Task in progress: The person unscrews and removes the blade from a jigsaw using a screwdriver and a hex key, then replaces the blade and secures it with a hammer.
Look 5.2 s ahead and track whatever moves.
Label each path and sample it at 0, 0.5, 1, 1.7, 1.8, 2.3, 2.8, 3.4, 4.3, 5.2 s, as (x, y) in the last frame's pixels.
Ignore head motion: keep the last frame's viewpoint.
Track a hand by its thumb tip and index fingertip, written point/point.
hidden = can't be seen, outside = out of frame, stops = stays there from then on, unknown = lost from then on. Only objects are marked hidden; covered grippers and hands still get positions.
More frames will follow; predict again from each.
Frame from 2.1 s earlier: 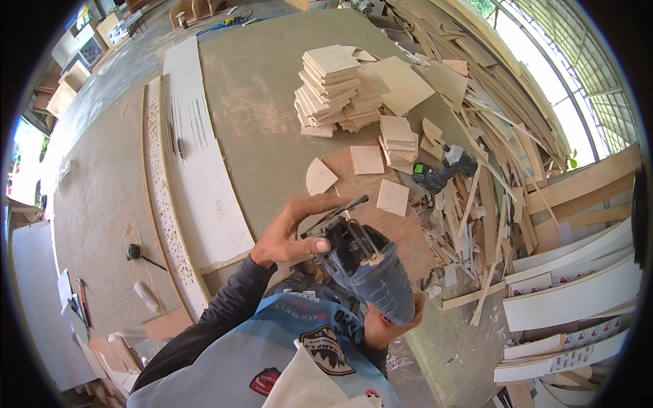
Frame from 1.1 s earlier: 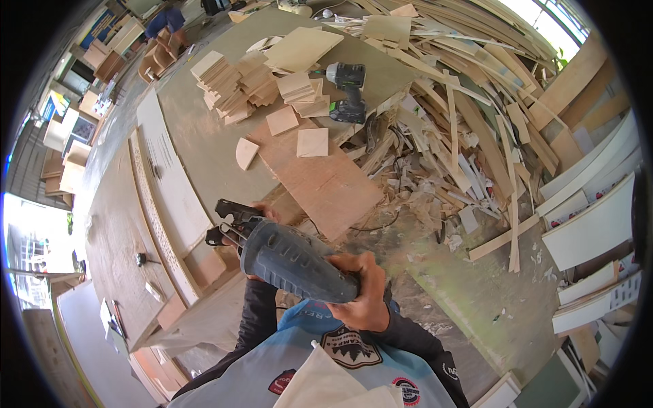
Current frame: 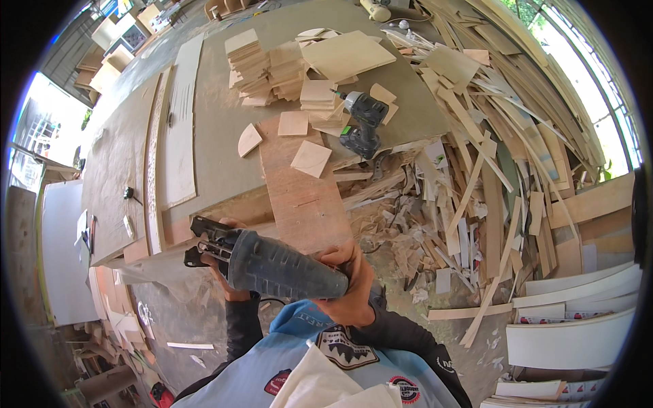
blue-gray jigsaw: (271, 265) (290, 281) (362, 287) (400, 283) (405, 283) (412, 274) (399, 290) (430, 225) (421, 224) (431, 220)
left hand: (193, 260)/(221, 221) (221, 302)/(229, 254) (290, 333)/(285, 281) (322, 309)/(323, 278) (334, 307)/(332, 271) (309, 315)/(322, 265) (333, 280)/(346, 242) (455, 279)/(446, 254) (459, 249)/(448, 240) (416, 241)/(382, 206)
right hand: (300, 289)/(327, 263) (331, 300)/(344, 260) (401, 294)/(407, 248) (448, 290)/(452, 257) (451, 289)/(455, 257) (456, 284)/(455, 246) (448, 314)/(436, 298) (437, 275)/(435, 255) (437, 269)/(434, 248) (461, 249)/(454, 240)

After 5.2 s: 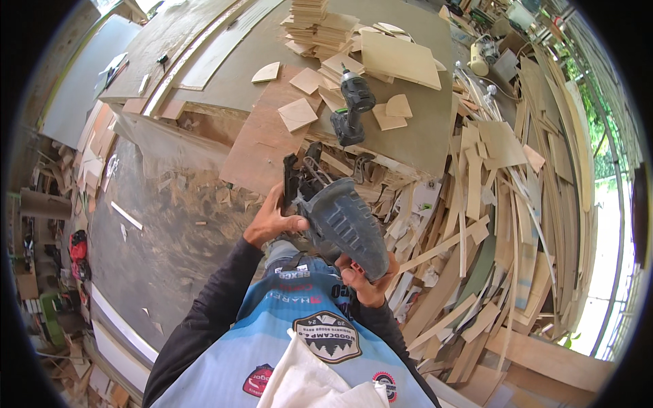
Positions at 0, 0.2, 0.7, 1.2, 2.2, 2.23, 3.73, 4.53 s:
blue-gray jigsaw: (337, 219) (336, 214) (318, 217) (313, 220) (319, 213) (317, 213) (206, 229) (184, 204)
left hand: (304, 223)/(309, 180) (316, 224)/(306, 178) (310, 223)/(293, 178) (296, 229)/(277, 177) (302, 222)/(275, 174) (300, 222)/(274, 174) (199, 243)/(181, 206) (173, 207)/(168, 175)
right hand: (346, 269)/(347, 256) (352, 260)/(353, 241) (338, 254)/(349, 226) (330, 256)/(339, 229) (371, 245)/(364, 205) (369, 247)/(362, 205) (236, 244)/(234, 211) (209, 204)/(212, 193)

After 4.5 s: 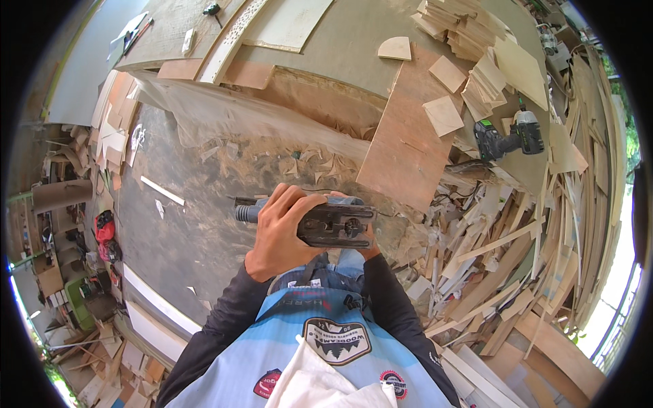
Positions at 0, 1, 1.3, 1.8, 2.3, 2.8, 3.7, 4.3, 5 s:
blue-gray jigsaw: (321, 223) (304, 209) (306, 218) (296, 224) (310, 231) (370, 255) (267, 283) (286, 238) (316, 233)
left hand: (326, 239)/(324, 202) (307, 225)/(306, 186) (304, 234)/(308, 195) (298, 245)/(284, 199) (288, 275)/(268, 206) (342, 293)/(327, 242) (205, 317)/(227, 232) (137, 262)/(219, 176) (288, 188)/(318, 186)
right hand: (345, 216)/(334, 194) (367, 227)/(381, 196) (337, 228)/(351, 203) (357, 241)/(363, 210) (351, 249)/(352, 204) (375, 237)/(364, 206) (314, 305)/(316, 288) (296, 294)/(293, 274) (289, 278)/(287, 253)

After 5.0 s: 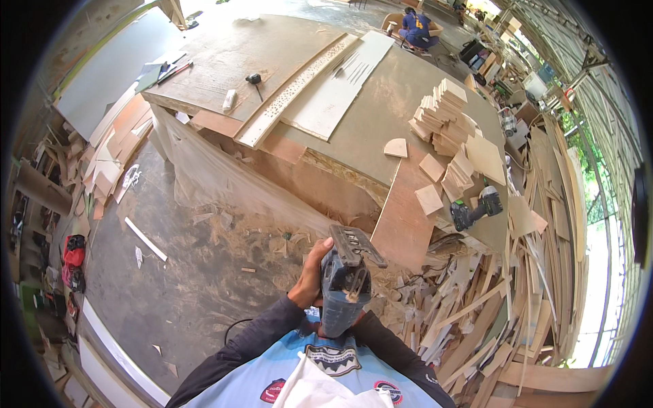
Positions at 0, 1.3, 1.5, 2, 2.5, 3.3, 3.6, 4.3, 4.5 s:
blue-gray jigsaw: (345, 280) (248, 201) (227, 190) (207, 176) (191, 167) (187, 132) (188, 133) (185, 136) (189, 146)
claw hammer with orange and black handle: (177, 71) (177, 71) (177, 71) (177, 71) (181, 77) (182, 47) (187, 42) (186, 59) (185, 39)
left hand: (327, 241)/(346, 245) (226, 188)/(242, 183) (216, 185)/(234, 176) (186, 172)/(199, 164) (171, 167)/(185, 163) (174, 124)/(188, 119) (174, 124)/(188, 120) (173, 127)/(185, 122) (174, 136)/(188, 132)
right hand: (318, 320)/(315, 299) (261, 231)/(250, 212) (241, 202)/(233, 187) (198, 90)/(198, 93) (177, 81)/(187, 79) (195, 55)/(198, 54) (200, 49)/(202, 50) (201, 64)/(202, 64) (196, 45)/(200, 44)

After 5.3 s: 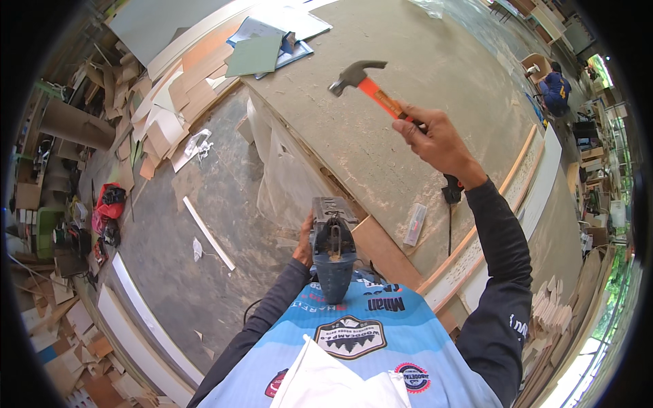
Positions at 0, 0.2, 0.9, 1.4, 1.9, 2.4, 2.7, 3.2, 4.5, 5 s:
blue-gray jigsaw: (334, 251) (331, 250) (327, 249) (325, 248) (323, 248) (330, 254) (353, 274) (409, 340) (408, 392) (441, 399)
claw hammer with orange and black handle: (385, 100) (391, 114) (390, 126) (384, 133) (379, 145) (385, 157) stops
left hand: (308, 210)/(333, 211) (308, 208)/(330, 208) (310, 212)/(326, 211) (306, 210)/(324, 210) (304, 214)/(320, 212) (303, 213)/(327, 213) (315, 232)/(340, 229) (378, 317)/(401, 308) (403, 386)/(414, 380) (433, 398)/(440, 387)
right hand: (395, 125)/(391, 107) (404, 138)/(399, 117) (395, 156)/(390, 139) (390, 148)/(391, 145) (381, 156)/(384, 154) (387, 191)/(380, 192) (383, 320)/(376, 276) (400, 374)/(424, 350) (488, 377)/(484, 369) (498, 370)/(492, 366)

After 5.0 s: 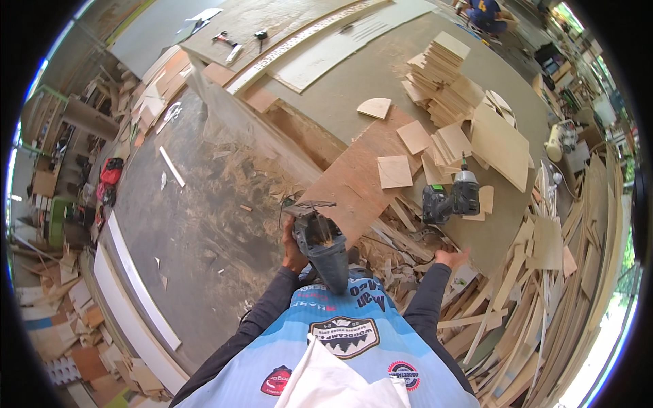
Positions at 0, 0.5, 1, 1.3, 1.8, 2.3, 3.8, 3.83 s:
blue-gray jigsaw: (321, 245) (326, 250) (323, 250) (324, 251) (323, 253) (312, 246) (275, 223) (275, 223)
left hand: (287, 217)/(306, 210) (290, 222)/(310, 216) (289, 224)/(306, 217) (290, 225)/(305, 218) (284, 227)/(301, 220) (277, 220)/(293, 217) (241, 197)/(257, 202) (240, 196)/(256, 201)
right hand: (470, 250)/(458, 247) (471, 248)/(459, 246) (466, 242)/(464, 240) (463, 237)/(460, 241) (427, 247)/(416, 242) (314, 281)/(325, 258) (277, 257)/(293, 238) (277, 256)/(294, 237)

